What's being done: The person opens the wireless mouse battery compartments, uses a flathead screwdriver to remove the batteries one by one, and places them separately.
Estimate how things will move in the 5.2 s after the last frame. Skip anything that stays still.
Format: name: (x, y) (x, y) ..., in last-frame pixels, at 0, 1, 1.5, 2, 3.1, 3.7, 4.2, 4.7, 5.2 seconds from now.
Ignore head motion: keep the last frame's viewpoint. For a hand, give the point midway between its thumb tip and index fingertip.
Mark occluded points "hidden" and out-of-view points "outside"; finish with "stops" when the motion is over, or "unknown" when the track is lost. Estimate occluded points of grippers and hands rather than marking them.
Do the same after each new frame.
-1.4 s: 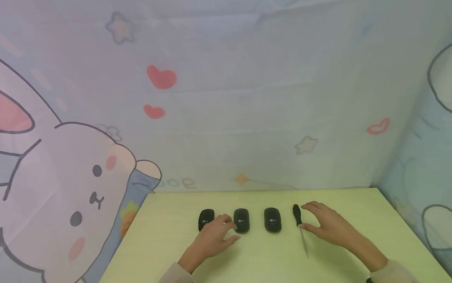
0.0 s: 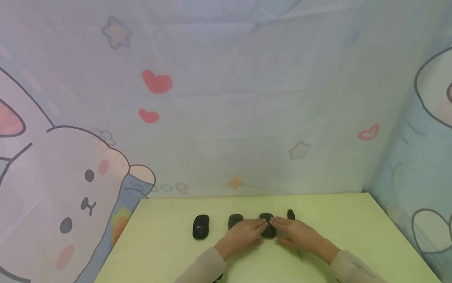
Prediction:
black wireless mouse: (268, 225) (268, 225) (268, 225) (269, 224) (267, 235) (264, 245) (263, 250) (262, 252) (260, 248)
black battery cover: hidden hidden hidden hidden (270, 227) (269, 235) (269, 239) (268, 240) (265, 236)
left hand: (261, 226) (261, 225) (262, 224) (260, 218) (259, 222) (257, 228) (254, 237) (254, 244) (252, 241)
right hand: (269, 225) (267, 225) (267, 224) (266, 221) (264, 221) (263, 229) (262, 233) (261, 235) (262, 230)

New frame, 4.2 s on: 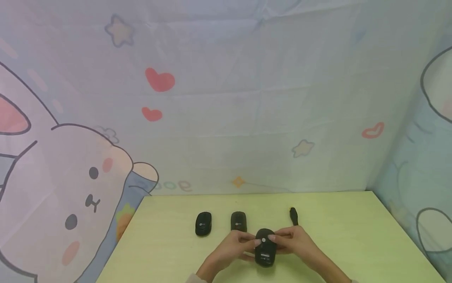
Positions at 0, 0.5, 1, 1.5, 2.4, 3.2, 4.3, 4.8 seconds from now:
black battery cover: (271, 237) (270, 238) (268, 234) (267, 234) (270, 236) (270, 236) (270, 231) (272, 227)
left hand: (257, 235) (256, 242) (254, 238) (254, 239) (258, 241) (258, 245) stops
right hand: (265, 231) (263, 233) (264, 228) (262, 230) (263, 233) (263, 232) (266, 227) (269, 223)

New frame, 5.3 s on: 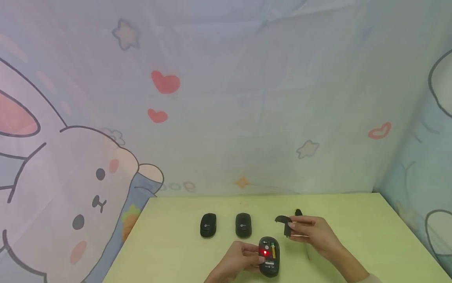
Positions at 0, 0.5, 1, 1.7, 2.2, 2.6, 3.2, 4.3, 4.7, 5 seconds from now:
black battery cover: (286, 222) (296, 216) (310, 211) (319, 211) stops
right hand: (283, 216) (294, 212) (306, 208) (314, 209) (317, 206) (318, 206) (317, 207) (312, 205) (307, 205) (303, 207)

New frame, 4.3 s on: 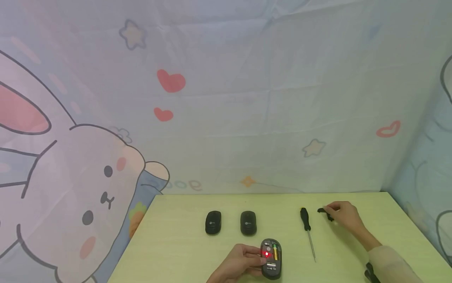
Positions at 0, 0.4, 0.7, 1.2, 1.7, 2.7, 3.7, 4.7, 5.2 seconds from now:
black and yellow screwdriver: (309, 231) (309, 231) (309, 231) (309, 231) (309, 231) (308, 231) (309, 232) (308, 222) (306, 214)
right hand: (318, 204) (313, 205) (309, 206) (303, 208) (298, 212) (297, 210) (297, 214) (296, 213) (295, 197)

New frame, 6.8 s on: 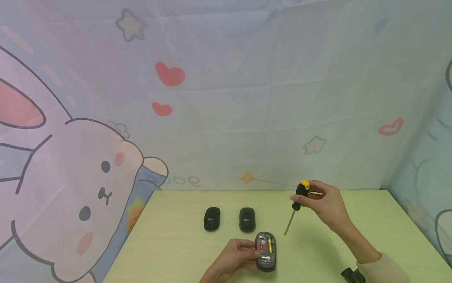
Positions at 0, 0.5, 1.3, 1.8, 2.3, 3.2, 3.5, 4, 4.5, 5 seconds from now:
black wireless mouse: (266, 252) (268, 251) (269, 251) (268, 253) (267, 250) (269, 253) (270, 257) (270, 260) (272, 265) (273, 267)
black and yellow screwdriver: (296, 207) (288, 213) (284, 216) (281, 218) (275, 222) (278, 223) (283, 222) (283, 219) (287, 217) (288, 215)
left hand: (258, 244) (260, 243) (261, 243) (260, 245) (260, 240) (262, 241) (264, 245) (262, 247) (265, 251) (265, 252)
right hand: (290, 191) (284, 199) (278, 203) (277, 198) (272, 210) (274, 211) (278, 208) (279, 200) (286, 194) (288, 188)

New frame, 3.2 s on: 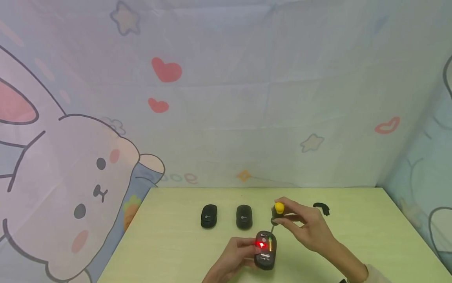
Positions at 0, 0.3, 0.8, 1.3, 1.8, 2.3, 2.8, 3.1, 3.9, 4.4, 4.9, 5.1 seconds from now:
black wireless mouse: (266, 250) (267, 254) (266, 257) (268, 262) (269, 264) (270, 266) (270, 267) (265, 261) (261, 261) (262, 262) stops
black and yellow screwdriver: (275, 221) (279, 220) (279, 216) (284, 215) (285, 212) (283, 216) (282, 221) (289, 213) (302, 215) (309, 219) (309, 223) (308, 224)
left hand: (258, 238) (261, 242) (259, 245) (261, 249) (262, 249) (262, 252) (262, 252) (258, 249) (255, 248) (255, 250) stops
right hand: (271, 209) (275, 206) (276, 198) (283, 192) (284, 186) (279, 191) (279, 196) (287, 189) (298, 193) (304, 195) (303, 200) (302, 202)

